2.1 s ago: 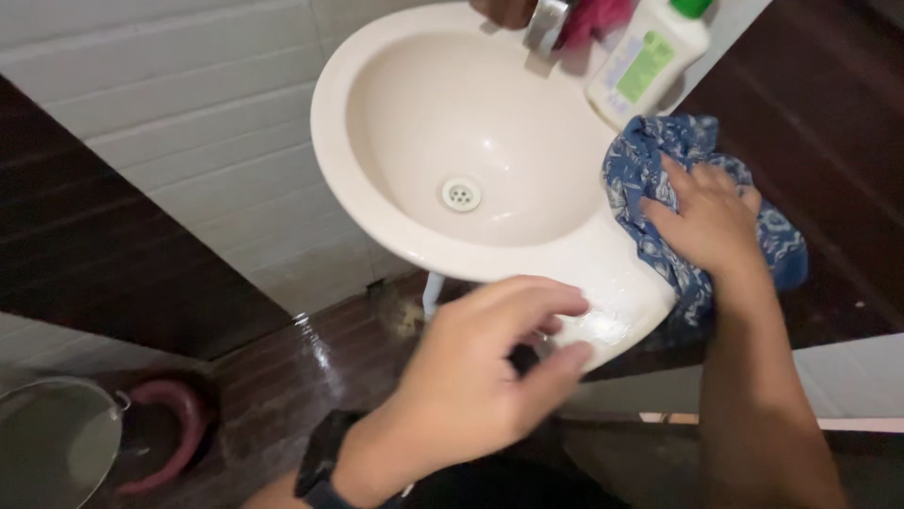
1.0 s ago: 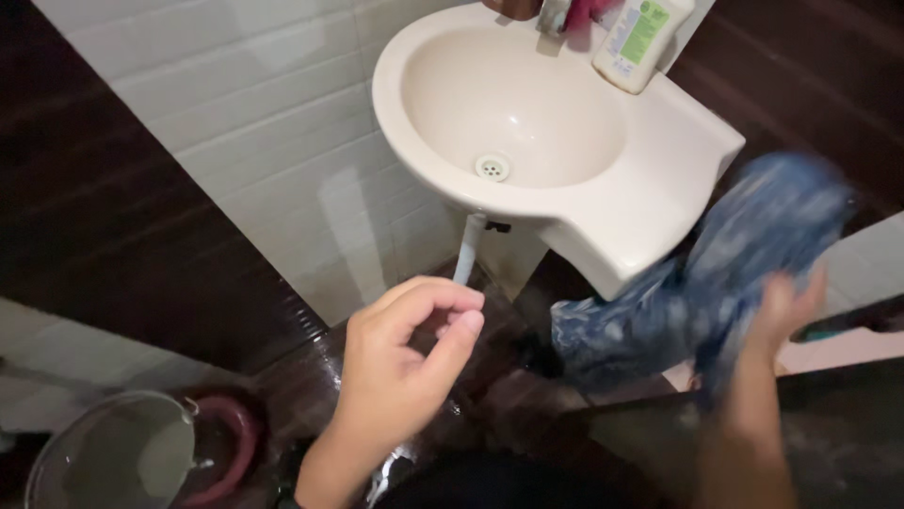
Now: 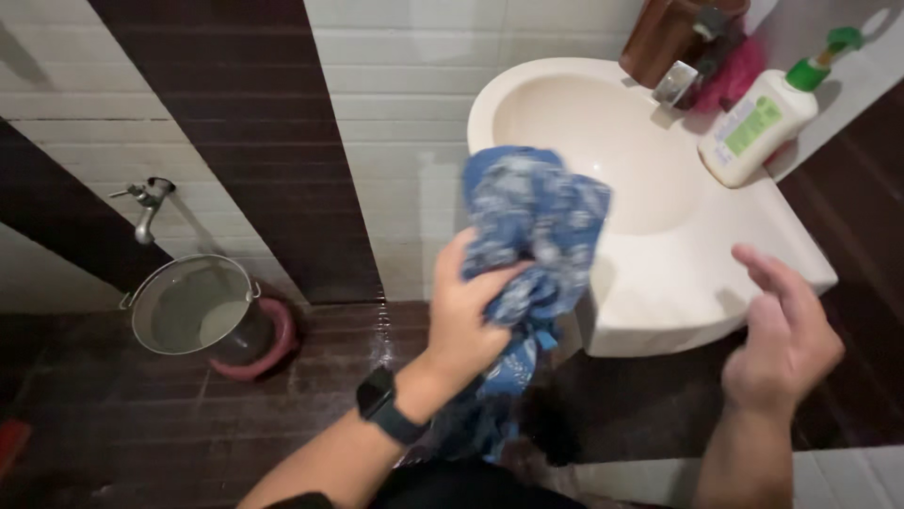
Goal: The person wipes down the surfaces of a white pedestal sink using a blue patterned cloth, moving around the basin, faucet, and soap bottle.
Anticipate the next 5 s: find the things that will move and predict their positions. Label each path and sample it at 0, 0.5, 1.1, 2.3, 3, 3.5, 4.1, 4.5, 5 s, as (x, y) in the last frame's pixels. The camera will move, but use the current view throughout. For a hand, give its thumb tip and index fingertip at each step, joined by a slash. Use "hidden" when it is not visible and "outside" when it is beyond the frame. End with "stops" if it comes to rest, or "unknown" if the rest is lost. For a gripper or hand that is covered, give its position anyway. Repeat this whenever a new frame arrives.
blue patterned cloth: (525, 262) (495, 114) (511, 88) (721, 290) (712, 255) (675, 190) (675, 188) (642, 185) (625, 175)
white soap bottle with green pump: (759, 124) (759, 124) (759, 124) (759, 124) (692, 86) (556, 131) (562, 139) (578, 143) (553, 135)
pink mesh loofah: (730, 75) (730, 75) (730, 75) (730, 75) (730, 75) (730, 75) (730, 75) (730, 75) (713, 65)
left hand: (531, 292)/(531, 259) (487, 118)/(493, 84) (526, 93)/(534, 43) (728, 204)/(719, 144) (704, 121)/(691, 50) (571, 143)/(540, 91) (578, 152)/(548, 107) (574, 180)/(582, 99) (570, 168)/(571, 96)
right hand: (748, 301)/(741, 262) (638, 269)/(650, 245) (639, 288)/(643, 269) (760, 260)/(831, 206) (704, 246)/(739, 210) (664, 174)/(690, 140) (676, 165)/(693, 128) (633, 144)/(638, 132) (734, 54)/(748, 42)

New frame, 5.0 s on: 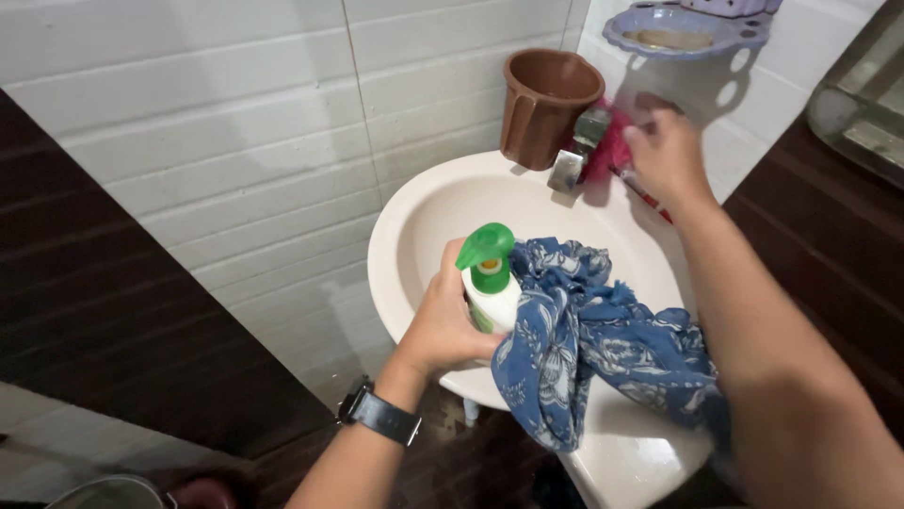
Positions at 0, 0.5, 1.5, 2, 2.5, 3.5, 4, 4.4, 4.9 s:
blue patterned cloth: (586, 336) (586, 336) (586, 336) (706, 326) (693, 298) (703, 330) (676, 249) (739, 351) (718, 349)
white soap bottle with green pump: (492, 294) (494, 294) (494, 284) (490, 289) (498, 292) (499, 282) (503, 281) stops
left hand: (527, 341)/(495, 243) (529, 338)/(495, 242) (530, 327)/(490, 235) (516, 320)/(484, 238) (525, 324)/(483, 234) (519, 318)/(479, 233) (524, 313)/(486, 228) (531, 318)/(486, 233) (533, 322)/(488, 233)
right hand: (628, 129)/(635, 112) (613, 126)/(607, 103) (598, 277)/(574, 215) (731, 320)/(709, 245) (622, 266)/(617, 234) (668, 281)/(668, 227) (597, 210)/(604, 187) (726, 304)/(689, 240) (666, 300)/(681, 273)

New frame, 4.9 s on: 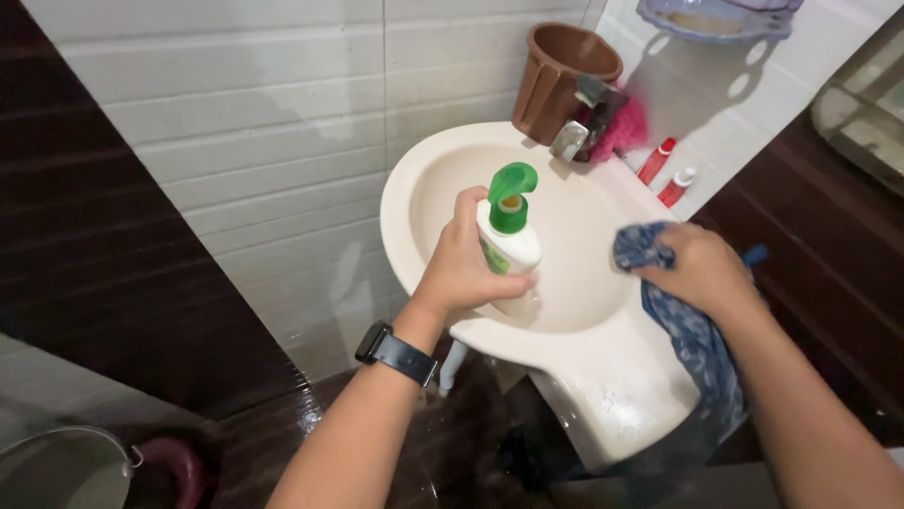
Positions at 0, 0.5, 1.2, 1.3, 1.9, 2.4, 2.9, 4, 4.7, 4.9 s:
blue patterned cloth: (692, 318) (625, 251) (680, 340) (677, 329) stops
white soap bottle with green pump: (510, 245) (506, 247) (514, 251) (515, 252) (594, 292) (595, 296) (595, 287) (592, 281) stops
red tube with white cap: (677, 187) (677, 187) (677, 187) (677, 187) (677, 187) (667, 191) (697, 183) (689, 171) (694, 167) (701, 179)
left hand: (532, 280)/(494, 196) (528, 278)/(494, 196) (534, 285)/(499, 204) (533, 284)/(500, 204) (573, 334)/(605, 250) (574, 342)/(608, 252) (577, 337)/(610, 250) (584, 328)/(603, 240) stops
right hand: (647, 275)/(663, 251) (583, 184)/(590, 178) (646, 272)/(640, 239) (650, 263)/(653, 228) (691, 169)/(685, 155) (688, 182)/(677, 179) (719, 157)/(707, 152) (673, 170)/(670, 145) (668, 168)/(670, 148) (679, 160)/(680, 145)

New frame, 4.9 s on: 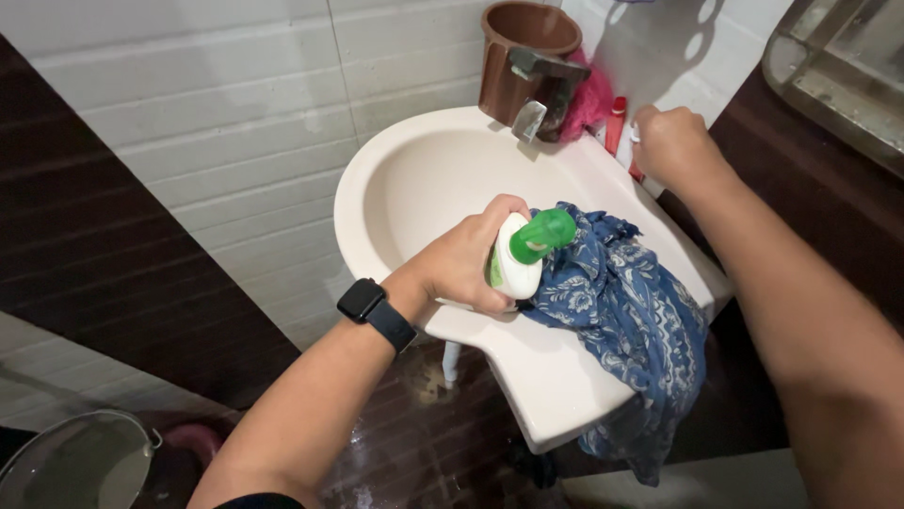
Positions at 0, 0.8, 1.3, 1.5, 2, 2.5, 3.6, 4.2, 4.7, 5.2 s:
blue patterned cloth: (629, 308) (629, 308) (629, 308) (629, 308) (645, 272) (613, 279) (631, 230) (684, 305) (685, 310) (677, 315)
white soap bottle with green pump: (516, 256) (510, 260) (506, 261) (502, 257) (477, 218) (472, 224) (466, 212) (625, 150) (641, 130) (623, 154)
red tube with red cap: (614, 126) (617, 147) (628, 141) (628, 141) (628, 141) (628, 141) (628, 141) (628, 141) hidden hidden
left hand: (510, 305)/(529, 219) (500, 308)/(522, 219) (497, 309)/(519, 220) (496, 302)/(515, 216) (496, 251)/(469, 165) (492, 251)/(464, 169) (489, 240)/(457, 160) (640, 171)/(613, 88) (646, 144)/(636, 67) (594, 213)/(574, 150)
right hand: (642, 144)/(644, 129) (631, 121)/(631, 121) (622, 89)/(616, 80) (562, 245)/(556, 210) (577, 262)/(563, 222) (550, 246)/(560, 190) (551, 187)/(570, 147) (634, 261)/(664, 220) (640, 261)/(665, 221) (629, 252)/(651, 222)

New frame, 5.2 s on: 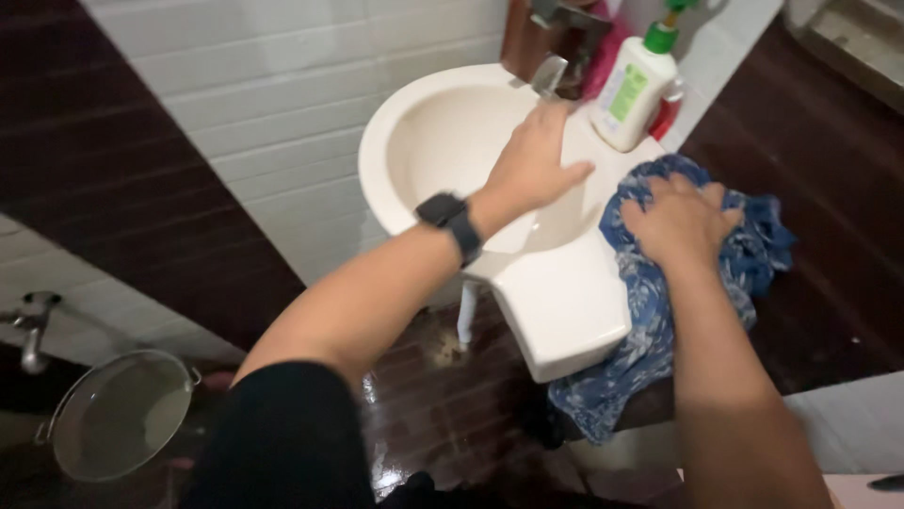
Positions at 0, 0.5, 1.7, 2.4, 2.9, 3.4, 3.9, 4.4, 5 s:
blue patterned cloth: (671, 276) (490, 370) (420, 274) (406, 125) (376, 208) (370, 375) (621, 318) (645, 276) (640, 327)
left hand: (587, 166)/(570, 105) (429, 419)/(373, 312) (465, 280)/(458, 232) (485, 106)/(473, 73) (396, 163)/(360, 133) (420, 281)/(408, 225) (497, 232)/(484, 178) (472, 203)/(437, 154) (468, 197)/(435, 154)
right hand: (623, 210)/(647, 183) (503, 324)/(498, 296) (554, 279)/(568, 254) (577, 295)/(576, 282) (564, 275)/(571, 258) (561, 337)/(581, 247) (635, 367)/(622, 308) (614, 275)/(634, 232) (632, 310)/(631, 260)

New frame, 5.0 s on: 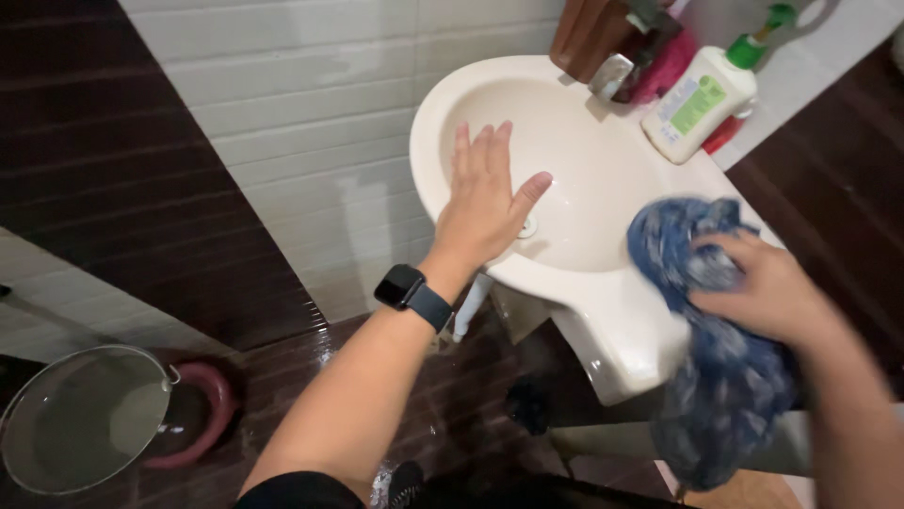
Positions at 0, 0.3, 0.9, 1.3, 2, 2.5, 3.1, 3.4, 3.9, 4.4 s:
blue patterned cloth: (713, 318) (654, 252) (555, 239) (704, 267) (643, 222) (604, 208) (570, 251) (654, 195) (586, 232) (657, 296)
left hand: (549, 177)/(503, 122) (548, 179)/(502, 125) (528, 170)/(493, 116) (537, 174)/(498, 121) (533, 182)/(494, 128) (533, 186)/(493, 126) (528, 179)/(490, 119) (530, 178)/(488, 120) (535, 169)/(491, 113) (541, 178)/(498, 121)
right hand: (700, 299)/(698, 246) (614, 214)/(596, 145) (529, 181)/(536, 168) (627, 248)/(634, 229) (600, 190)/(583, 193) (589, 180)/(585, 132) (548, 215)/(536, 186) (569, 193)/(538, 172) (565, 243)/(542, 225) (650, 281)/(621, 244)

